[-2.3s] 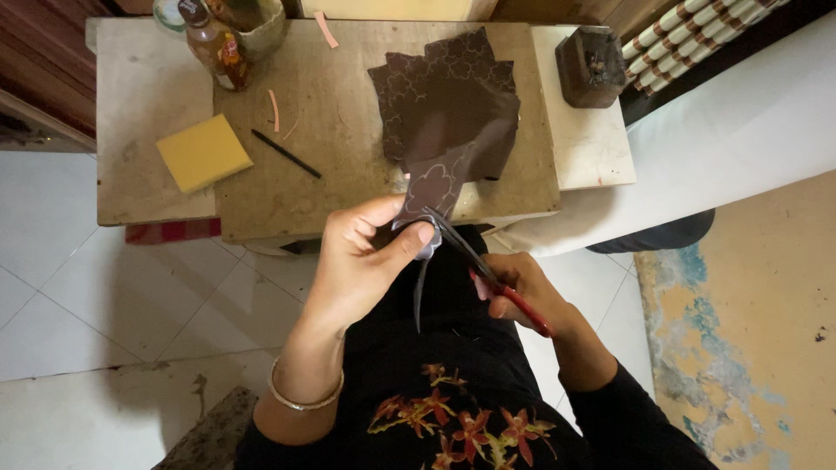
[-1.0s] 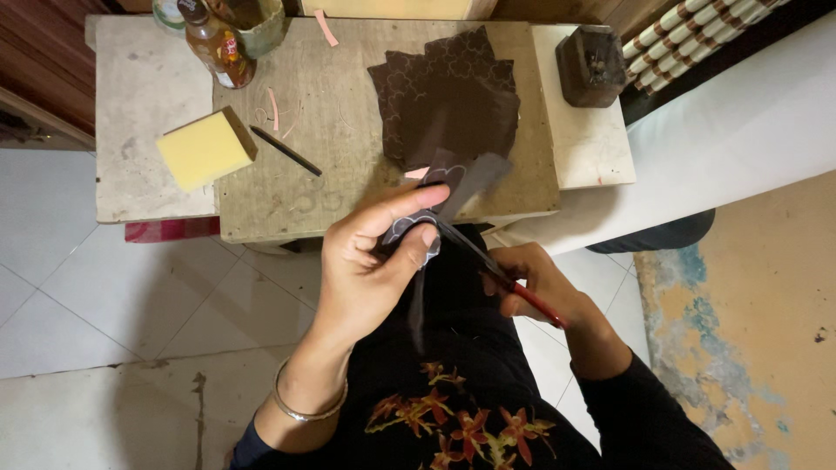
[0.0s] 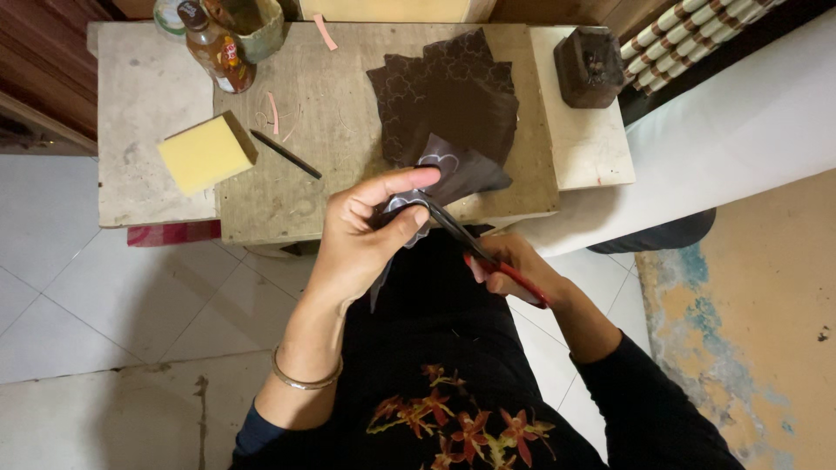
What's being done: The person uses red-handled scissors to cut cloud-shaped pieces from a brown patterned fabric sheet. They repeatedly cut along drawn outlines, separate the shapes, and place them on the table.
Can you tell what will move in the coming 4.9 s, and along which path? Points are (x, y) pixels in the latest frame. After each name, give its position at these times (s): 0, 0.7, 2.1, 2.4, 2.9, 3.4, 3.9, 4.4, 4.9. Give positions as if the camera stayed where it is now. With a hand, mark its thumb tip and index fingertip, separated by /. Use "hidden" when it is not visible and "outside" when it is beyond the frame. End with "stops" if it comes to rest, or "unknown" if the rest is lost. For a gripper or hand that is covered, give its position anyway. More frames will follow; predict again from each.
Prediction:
red-handled scissors: (486, 257) (497, 261) (466, 271) (474, 270) (474, 264) (458, 228) (444, 206) (440, 200) (440, 198)
brown patterned fabric sheet: (447, 180) (456, 199) (456, 224) (455, 228) (452, 221) (433, 186) (424, 170) stops
left hand: (425, 215)/(432, 177) (420, 226)/(440, 193) (417, 204)/(412, 190) (423, 208)/(418, 189) (417, 199)/(415, 174) (408, 161)/(406, 143) (399, 140)/(397, 132) (402, 145)/(401, 137) (403, 152)/(402, 143)
right hand: (499, 288)/(487, 280) (508, 292)/(503, 281) (461, 301)/(466, 300) (477, 305)/(479, 296) (480, 291)/(479, 289) (457, 240)/(459, 258) (444, 212)/(450, 240) (442, 204)/(446, 236) (442, 199)/(444, 233)

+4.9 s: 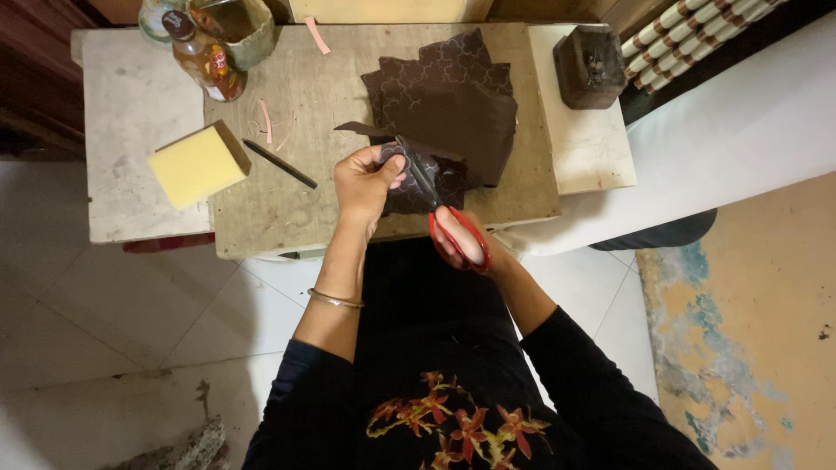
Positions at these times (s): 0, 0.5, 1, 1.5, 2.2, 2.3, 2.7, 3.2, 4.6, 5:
red-handled scissors: (439, 206) (455, 208) (470, 253) (468, 281) (468, 287) (468, 288) (477, 291) (482, 281) (500, 257) (493, 255)
brown patterned fabric sheet: (425, 176) (417, 146) stops
small cloud-shaped brown fabric piece: hidden (391, 179) (402, 221) (413, 246) (420, 260) (420, 261) (415, 257) (409, 244) (274, 214) (271, 215)
left hand: (401, 159)/(399, 150) (388, 173)/(392, 163) (417, 224)/(405, 204) (428, 250)/(419, 232) (437, 261)/(429, 245) (437, 261)/(428, 246) (431, 263)/(425, 246) (420, 247)/(421, 231) (273, 214)/(246, 195) (343, 192)/(327, 177)
right hand: (441, 208)/(444, 242) (449, 218)/(444, 231) (460, 295)/(457, 268) (460, 330)/(455, 296) (479, 339)/(464, 316) (477, 339)/(469, 318) (487, 338)/(486, 319) (492, 331)/(474, 306) (499, 280)/(491, 278) (491, 276)/(483, 277)

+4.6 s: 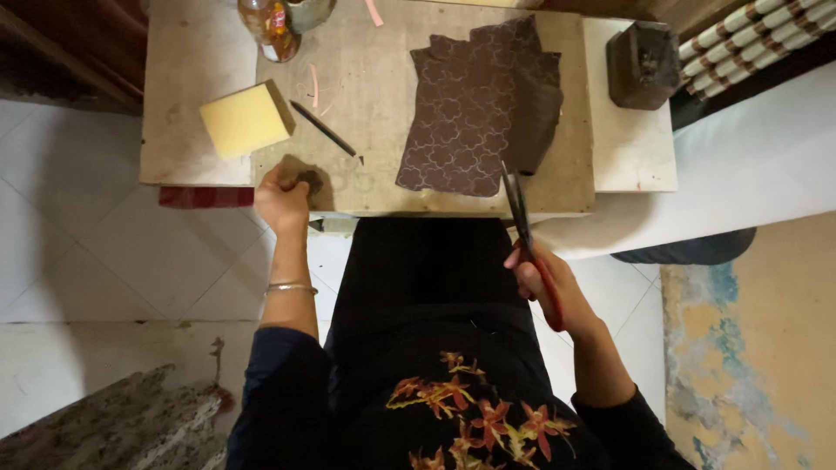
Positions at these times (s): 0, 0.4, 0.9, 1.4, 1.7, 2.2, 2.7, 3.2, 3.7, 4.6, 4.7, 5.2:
red-handled scissors: (526, 244) (520, 241) (535, 245) (523, 244) (524, 249) (499, 286) (505, 268) (494, 188) (474, 185) (591, 216) (589, 215) (598, 218)
left hand: (306, 180)/(283, 159) (376, 166)/(362, 149) (352, 165)/(334, 142) (313, 180)/(299, 176) (316, 178)/(269, 153) (376, 239)/(336, 177) (369, 222)/(335, 179) (344, 240)/(334, 181) (339, 237)/(331, 188) (331, 178)/(321, 188) (332, 179)/(325, 185) (328, 185)/(328, 195)
right hand: (523, 266)/(514, 265) (515, 261)/(506, 263) (527, 262)/(521, 264) (513, 263)/(511, 262) (517, 259)/(512, 272) (487, 295)/(499, 309) (497, 278)/(497, 290) (474, 191)/(498, 193) (468, 191)/(483, 191) (580, 185)/(578, 184) (579, 185)/(586, 185) (579, 191)/(577, 192)

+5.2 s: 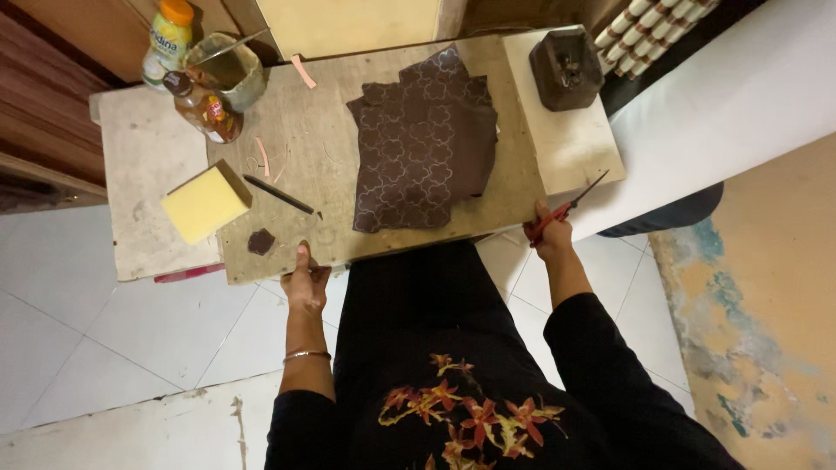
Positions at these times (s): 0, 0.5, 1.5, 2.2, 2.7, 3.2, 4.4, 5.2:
red-handled scissors: (562, 211) (565, 212) (563, 218) (518, 239) (566, 222) (581, 223) (525, 235) (549, 213)
brown patterned fabric sheet: (405, 159) (405, 159) (409, 204) (409, 192) (422, 189) (412, 179) (398, 208) (416, 193)
left hand: (302, 237)/(305, 246) (340, 252)/(341, 265) (390, 245)/(395, 216) (448, 279)/(411, 229) (361, 275)/(382, 230) (346, 267)/(367, 224) (375, 273)/(340, 201) (409, 294)/(385, 222)
right hand: (538, 190)/(537, 191) (540, 191)/(537, 199) (562, 212)/(543, 225) (474, 266)/(490, 256) (528, 247)/(546, 233) (531, 245)/(551, 231) (489, 255)/(504, 241) (496, 231)/(518, 218)

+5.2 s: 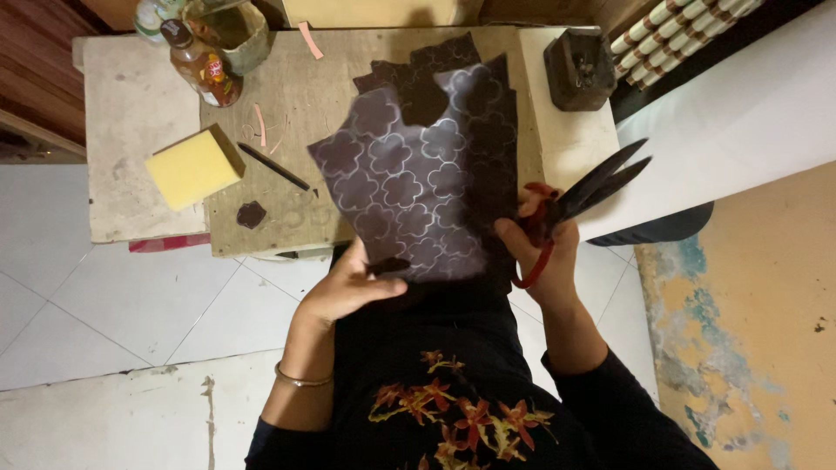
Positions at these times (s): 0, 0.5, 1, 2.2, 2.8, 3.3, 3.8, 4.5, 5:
red-handled scissors: (555, 213) (537, 237) (484, 293) (475, 291) (472, 294) (472, 297) (471, 298) (480, 298) (485, 301)
brown patterned fabric sheet: (421, 180) (356, 135) (325, 140) (349, 152) (407, 191) (404, 190) (404, 187) (415, 190) (429, 197)
left hand: (404, 283)/(385, 207) (375, 236)/(353, 180) (365, 222)/(328, 167) (362, 234)/(328, 186) (422, 270)/(379, 183) (424, 267)/(377, 185) (429, 266)/(379, 191) (428, 273)/(388, 190) (432, 283)/(396, 187)
right hand: (499, 226)/(524, 215) (511, 253)/(509, 230) (473, 323)/(483, 303) (467, 327)/(471, 306) (467, 334)/(467, 308) (472, 338)/(471, 312) (476, 334)/(480, 318) (480, 336)/(490, 315) (495, 339)/(489, 312)

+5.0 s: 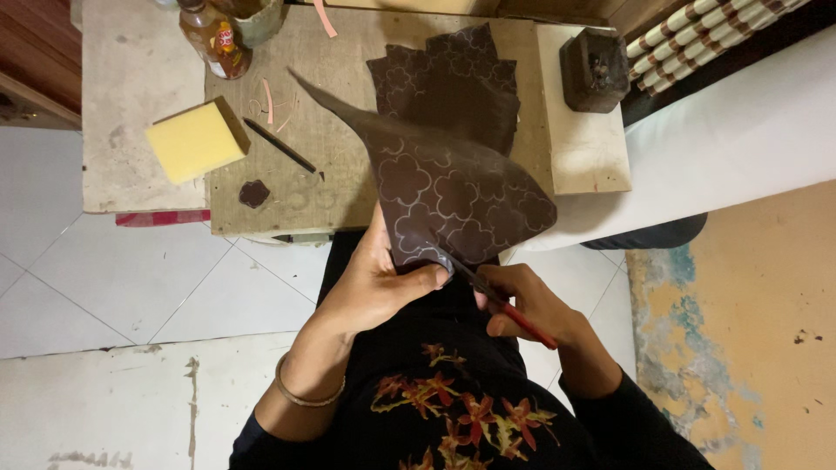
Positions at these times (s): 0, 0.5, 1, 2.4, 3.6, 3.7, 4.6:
red-handled scissors: (491, 295) (484, 290) (497, 292) (521, 301) (576, 304) (573, 304) (505, 291)
brown patterned fabric sheet: (444, 187) (452, 187) (461, 198) (481, 219) (489, 219) (489, 219) (489, 231)
left hand: (441, 274)/(411, 174) (444, 276)/(419, 172) (438, 287)/(424, 175) (456, 266)/(448, 179) (452, 279)/(465, 191) (451, 275)/(463, 194) (450, 267)/(463, 190)
right hand: (502, 334)/(493, 307) (492, 330)/(485, 307) (501, 327)/(492, 302) (509, 321)/(493, 280) (528, 306)/(506, 236) (528, 306)/(506, 236) (540, 326)/(495, 270)

